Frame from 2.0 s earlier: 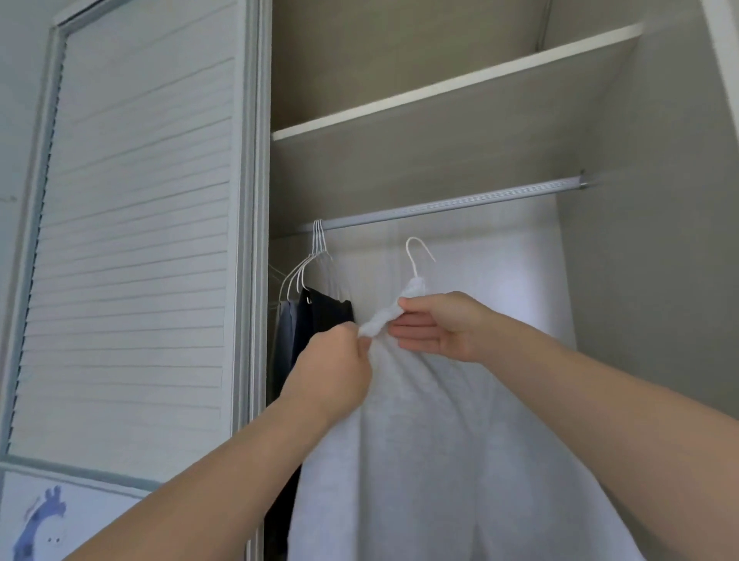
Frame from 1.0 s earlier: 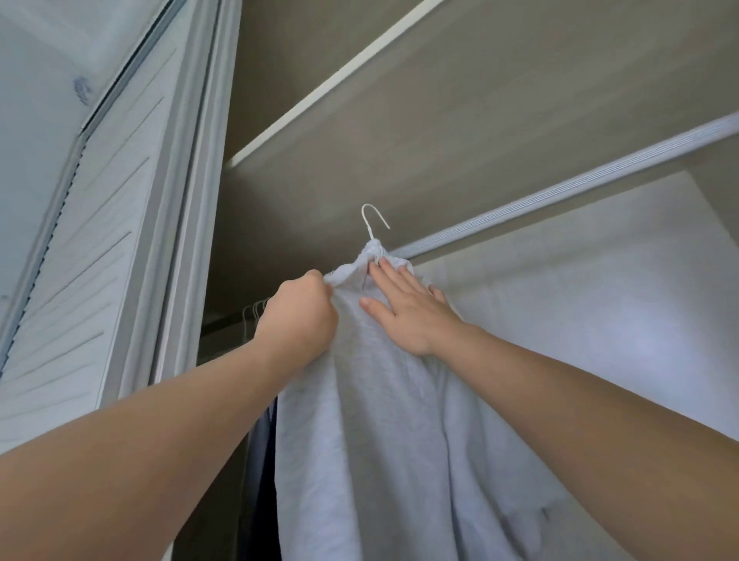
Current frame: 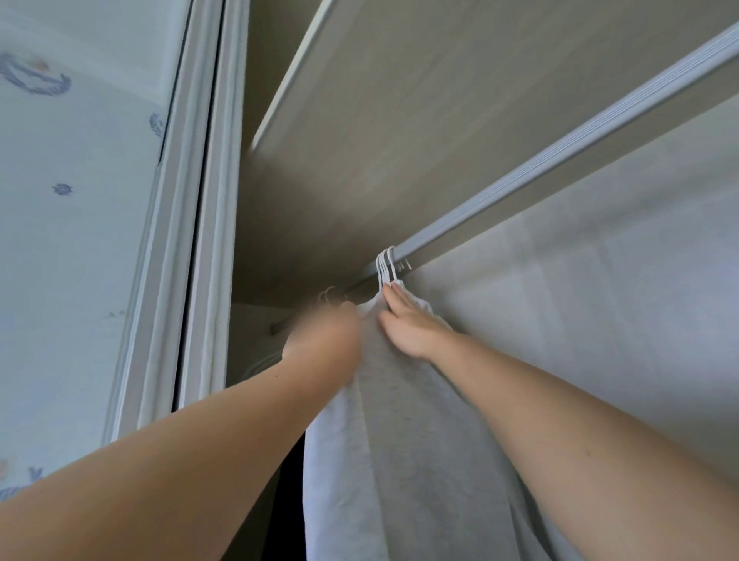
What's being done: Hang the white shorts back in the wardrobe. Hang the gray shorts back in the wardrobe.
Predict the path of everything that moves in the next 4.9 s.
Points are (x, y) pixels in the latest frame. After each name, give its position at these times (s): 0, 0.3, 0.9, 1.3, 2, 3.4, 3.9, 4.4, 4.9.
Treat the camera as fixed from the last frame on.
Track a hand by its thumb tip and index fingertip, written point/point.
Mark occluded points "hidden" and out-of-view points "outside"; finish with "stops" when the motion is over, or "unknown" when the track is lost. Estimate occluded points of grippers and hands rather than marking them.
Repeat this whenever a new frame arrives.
white shorts on a hanger: (404, 440) (401, 452) (372, 341) stops
left hand: (334, 333)/(340, 322) (312, 342)/(322, 324) outside unknown
right hand: (382, 309)/(382, 283) (386, 312)/(384, 295) outside/(73, 408) unknown

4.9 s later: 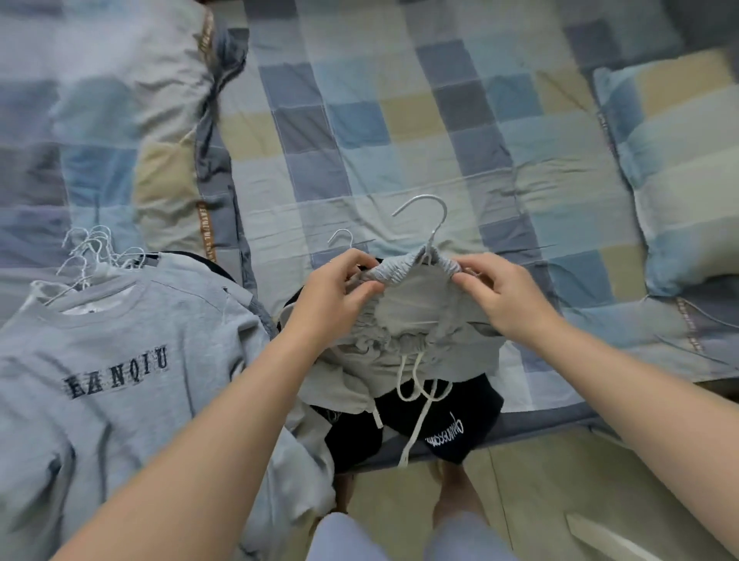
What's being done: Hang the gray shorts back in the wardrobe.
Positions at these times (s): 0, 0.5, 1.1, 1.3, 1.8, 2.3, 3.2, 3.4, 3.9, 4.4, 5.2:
gray drawstring shorts on a hanger: (410, 330) (634, 344) hidden hidden hidden hidden hidden hidden hidden hidden hidden
left hand: (379, 285)/(378, 272) (656, 188)/(678, 148) unknown
right hand: (454, 276)/(441, 264) outside unknown

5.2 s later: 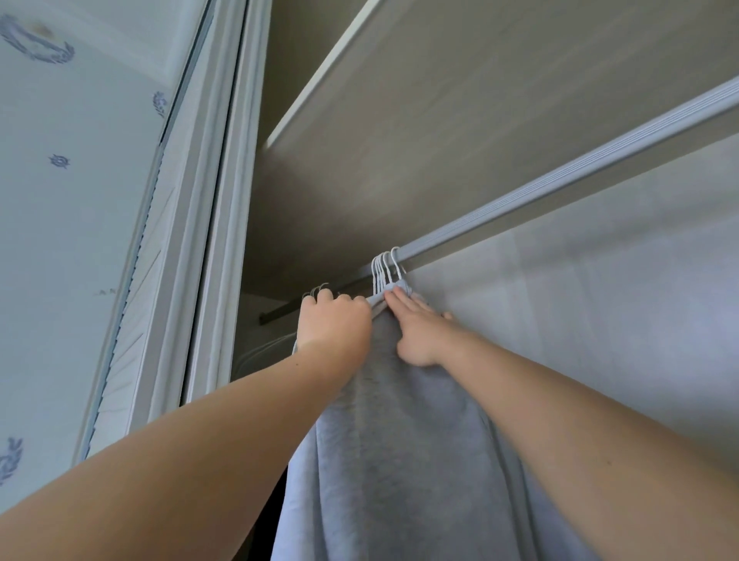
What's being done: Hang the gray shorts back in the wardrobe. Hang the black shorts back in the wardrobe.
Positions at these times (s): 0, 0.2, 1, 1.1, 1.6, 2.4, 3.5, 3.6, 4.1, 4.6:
gray drawstring shorts on a hanger: (410, 440) (412, 461) hidden hidden hidden hidden hidden hidden hidden hidden

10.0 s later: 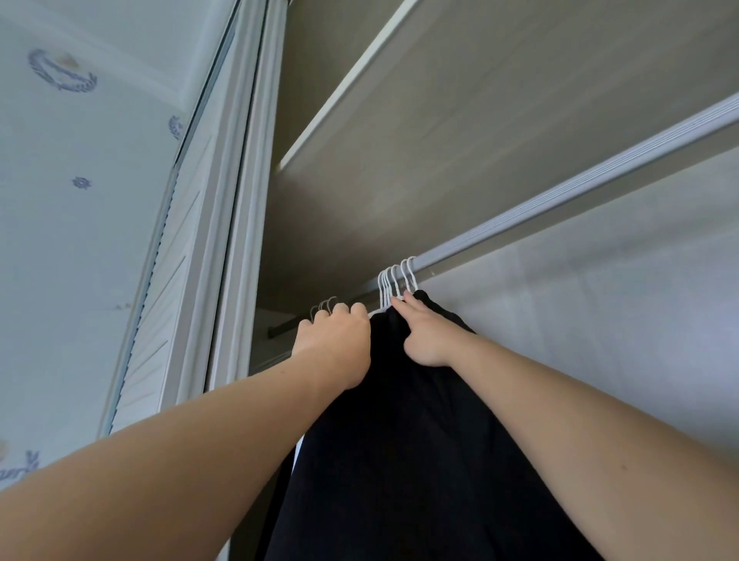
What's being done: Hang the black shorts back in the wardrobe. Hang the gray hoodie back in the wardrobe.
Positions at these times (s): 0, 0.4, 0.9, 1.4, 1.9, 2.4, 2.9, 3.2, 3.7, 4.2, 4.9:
black drawstring shorts on a hanger: (416, 451) (430, 521) (457, 507) stops
left hand: (347, 344)/(352, 324) (312, 368)/(302, 320) unknown
right hand: (418, 339)/(392, 294) (372, 332)/(374, 297) unknown

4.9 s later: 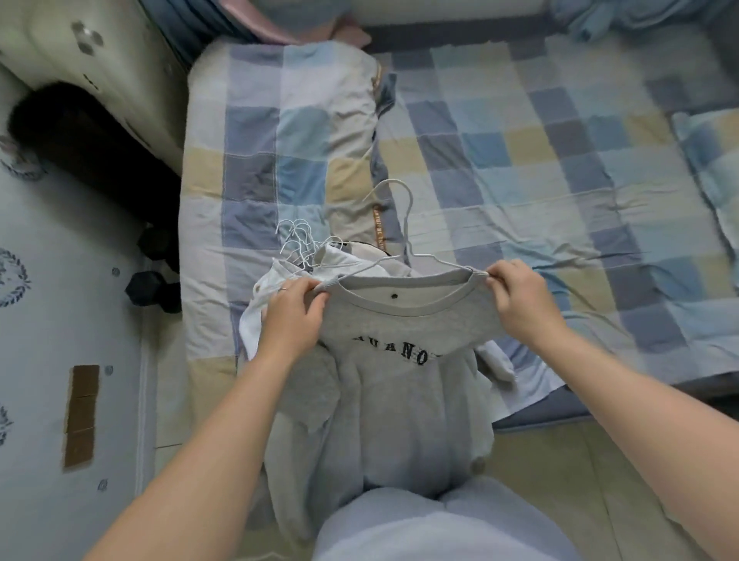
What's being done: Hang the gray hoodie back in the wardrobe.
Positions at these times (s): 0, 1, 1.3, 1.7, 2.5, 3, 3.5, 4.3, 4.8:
gray HUANQIU sweatshirt on a hanger: (387, 393) outside outside outside hidden hidden hidden hidden hidden
left hand: (321, 292)/(323, 290) outside outside unknown
right hand: (488, 278)/(486, 282) outside unknown

